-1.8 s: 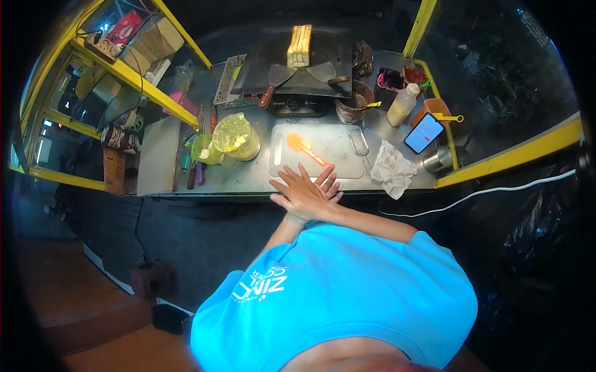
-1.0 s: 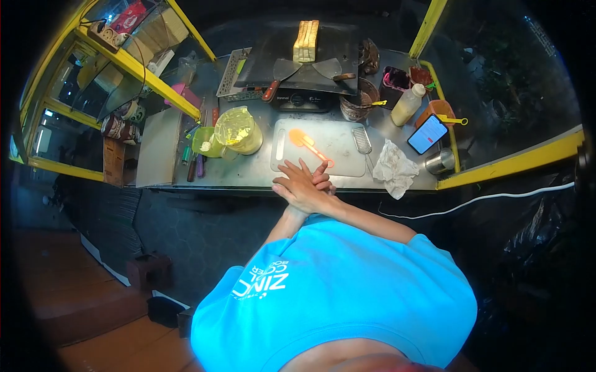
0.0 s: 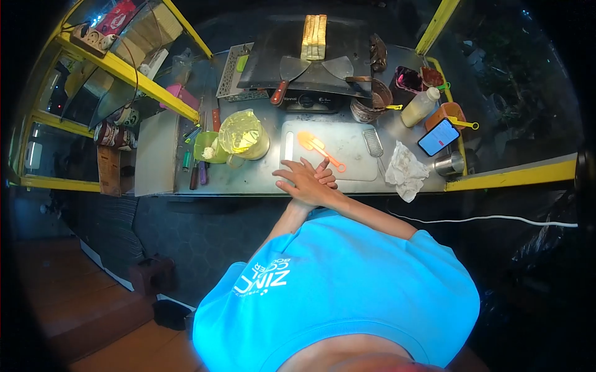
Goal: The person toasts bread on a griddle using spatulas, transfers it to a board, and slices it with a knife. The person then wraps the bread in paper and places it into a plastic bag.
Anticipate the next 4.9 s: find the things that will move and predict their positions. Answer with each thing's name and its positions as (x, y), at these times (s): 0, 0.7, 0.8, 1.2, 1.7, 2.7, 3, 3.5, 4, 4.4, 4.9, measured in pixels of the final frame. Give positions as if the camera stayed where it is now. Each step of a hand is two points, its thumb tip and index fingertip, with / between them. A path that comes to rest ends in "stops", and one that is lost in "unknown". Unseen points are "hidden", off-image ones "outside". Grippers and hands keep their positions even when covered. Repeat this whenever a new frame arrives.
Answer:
round black stove knob: (305, 100) (305, 100) (305, 100) (305, 100) (305, 100) (305, 100) (305, 100) (305, 100) (305, 102) (305, 101) (316, 120)
left hand: (304, 159)/(326, 158) (281, 132)/(305, 130) (279, 132)/(303, 130) (268, 134)/(289, 128) (277, 133)/(296, 130) (272, 137)/(288, 134) (268, 140)/(286, 134) (291, 153)/(296, 159) (298, 157)/(298, 163) stops
right hand: (280, 186)/(276, 175) (309, 102)/(308, 99) (316, 101)/(310, 98) (326, 110)/(313, 107) (327, 109)/(314, 110) (315, 101)/(312, 111) (316, 102)/(312, 109) (316, 99)/(311, 106) (301, 105)/(313, 113) (302, 103)/(312, 110) (313, 122)/(309, 129)

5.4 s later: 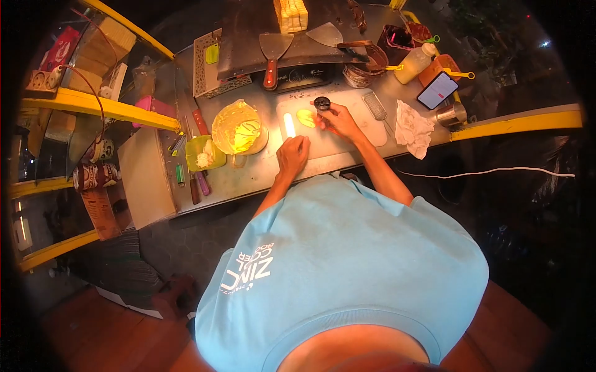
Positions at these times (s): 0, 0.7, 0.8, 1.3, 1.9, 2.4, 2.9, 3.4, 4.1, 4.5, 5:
toasted bread loaf: (291, 13) (291, 13) (291, 13) (291, 13) (291, 13) (291, 13) (291, 13) (291, 13) (291, 13) (291, 13) (278, 7)
metal spatula with red-brown handle: (273, 58) (273, 58) (273, 58) (273, 58) (273, 58) (273, 58) (273, 58) (273, 58) (273, 56) (265, 46) (250, 22)
metal spatula with dark handle: (334, 40) (334, 40) (334, 40) (334, 40) (334, 40) (334, 40) (334, 40) (334, 40) (334, 40) (332, 37) (313, 8)
round black stove knob: (322, 103) (317, 94) (317, 94) (306, 86) (318, 87) (331, 77) (302, 85) (295, 78) stops
left hand: (308, 139)/(304, 145) (305, 139)/(302, 145) (305, 139)/(301, 145) (306, 139)/(301, 146) (306, 139)/(301, 146) (306, 139)/(301, 145) (307, 139)/(301, 146) (307, 137)/(302, 145) (272, 80)/(287, 80) (246, 59)/(256, 62) (247, 29)/(249, 32)
right hand: (320, 110)/(312, 104) (318, 105)/(314, 107) (316, 104)/(313, 107) (309, 91)/(295, 78) (318, 93)/(299, 75) (319, 86)/(309, 69) (301, 87)/(309, 93) (293, 80)/(304, 83) (373, 49)/(374, 48) (355, 31)/(350, 33) (324, 5)/(324, 6)

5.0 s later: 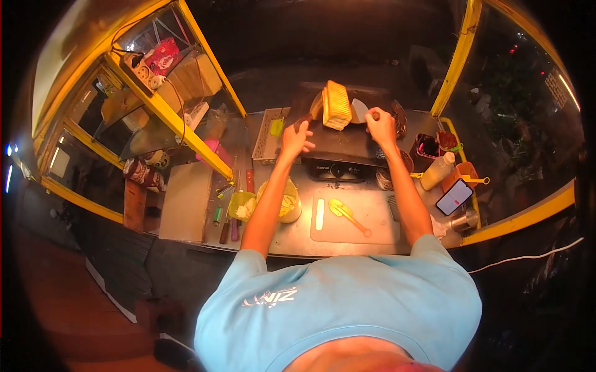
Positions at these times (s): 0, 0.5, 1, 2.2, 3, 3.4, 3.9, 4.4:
toasted bread loaf: (336, 105) (337, 107) (346, 116) (335, 116) (343, 118) (331, 126) (325, 123) (263, 155)
metal spatula with red-brown handle: (312, 113) (316, 114) (325, 121) (315, 127) (311, 103) (314, 126) (292, 142) (202, 236)
metal spatula with dark handle: (362, 113) (362, 110) (371, 108) (365, 122) (371, 108) (380, 134) (346, 126) (278, 152)
left hand: (307, 121)/(308, 122) (306, 123)/(307, 129) (318, 128)/(320, 136) (309, 136)/(306, 143) (300, 112)/(302, 118) (310, 133)/(306, 137) (277, 158)/(280, 158) (190, 270)/(207, 264)
right hand: (369, 112)/(369, 113) (370, 107)/(369, 110) (377, 110)/(376, 108) (373, 116)/(373, 119) (381, 116)/(380, 113) (394, 126)/(391, 129) (355, 116)/(351, 119) (282, 136)/(280, 139)

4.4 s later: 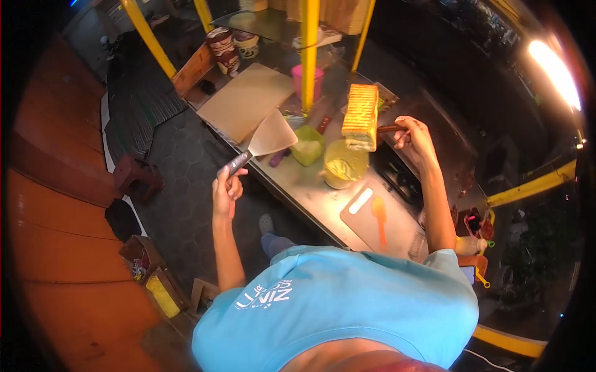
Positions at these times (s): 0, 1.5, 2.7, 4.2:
toasted bread loaf: (361, 117) (251, 92) stops
metal spatula with red-brown handle: (263, 142) (281, 113) (412, 161) (412, 161)
metal spatula with dark handle: (384, 128) (421, 164) (435, 184) (435, 184)
long knife with purple handle: (284, 151) (284, 151) (284, 151) (248, 98)
left hand: (224, 166)/(245, 171) (240, 116)/(253, 127) (273, 154)/(265, 151) (215, 107)/(221, 106)
right hand: (402, 120)/(396, 121) (413, 165)/(414, 165) (313, 227)/(309, 226) (226, 115)/(236, 107)

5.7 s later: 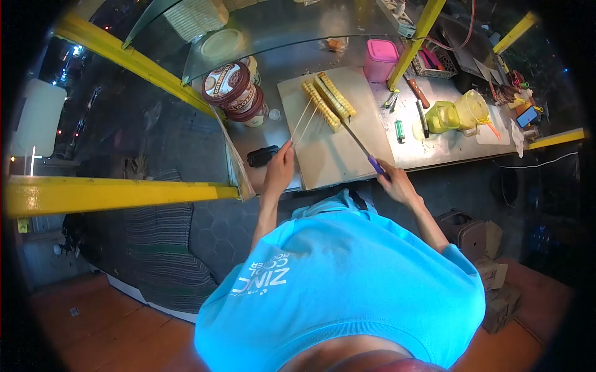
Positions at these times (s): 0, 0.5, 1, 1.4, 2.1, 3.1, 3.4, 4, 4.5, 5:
toasted bread loaf: (328, 100) (329, 100) (328, 100) (327, 102) (328, 104) (329, 103) (328, 103) (345, 103) (345, 100) (333, 86)
long knife with purple handle: (355, 139) (342, 126) (343, 131) (344, 138) (332, 117) (362, 159) (375, 117) (355, 131) (369, 154) (367, 95)
two-pronged fork with dark handle: (297, 133) (318, 116) (311, 119) (308, 123) (309, 126) (308, 130) (300, 127) (308, 126) (315, 125) (315, 124)
left hand: (290, 150)/(290, 143) (312, 129)/(309, 123) (304, 132)/(304, 127) (301, 136)/(300, 130) (306, 141)/(305, 134) (303, 144)/(308, 142) (304, 144)/(299, 136) (348, 136)/(343, 116) (323, 143)/(315, 129) (324, 137)/(313, 128)
right hand: (380, 176)/(378, 158) (355, 147)/(354, 134) (352, 150)/(353, 138) (353, 164)/(353, 149) (341, 142)/(345, 130) (383, 197)/(385, 184) (384, 160)/(385, 144) (374, 158)/(364, 153) (396, 185)/(391, 169) (392, 117)/(387, 106)

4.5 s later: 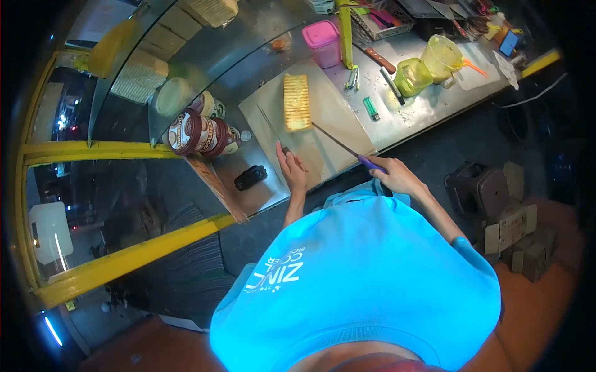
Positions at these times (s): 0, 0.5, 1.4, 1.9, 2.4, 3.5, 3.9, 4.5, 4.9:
toasted bread loaf: (297, 102) (280, 94) (285, 85) (286, 87) (283, 90) stops
long knife with purple handle: (342, 145) (325, 82) (333, 92) (342, 112) (318, 103) (325, 111) (315, 106) (302, 108) (295, 104)
two-pronged fork with dark handle: (277, 138) (278, 136) (205, 114) (267, 60) (272, 58) (276, 60) (253, 71) (266, 69) (265, 68)
left hand: (290, 152)/(279, 141) (288, 146)/(278, 140) (216, 113)/(209, 108) (276, 47)/(276, 63) (282, 46)/(281, 63) (285, 48)/(287, 65) (267, 54)/(268, 73) (274, 56)/(276, 72) (275, 56)/(279, 74)
right hand: (374, 172)/(365, 156) (353, 99)/(344, 89) (359, 121)/(358, 116) (375, 145)/(368, 129) (343, 132)/(335, 115) (353, 148)/(345, 130) (340, 140)/(335, 124) (321, 133)/(313, 113) (312, 127)/(308, 112)

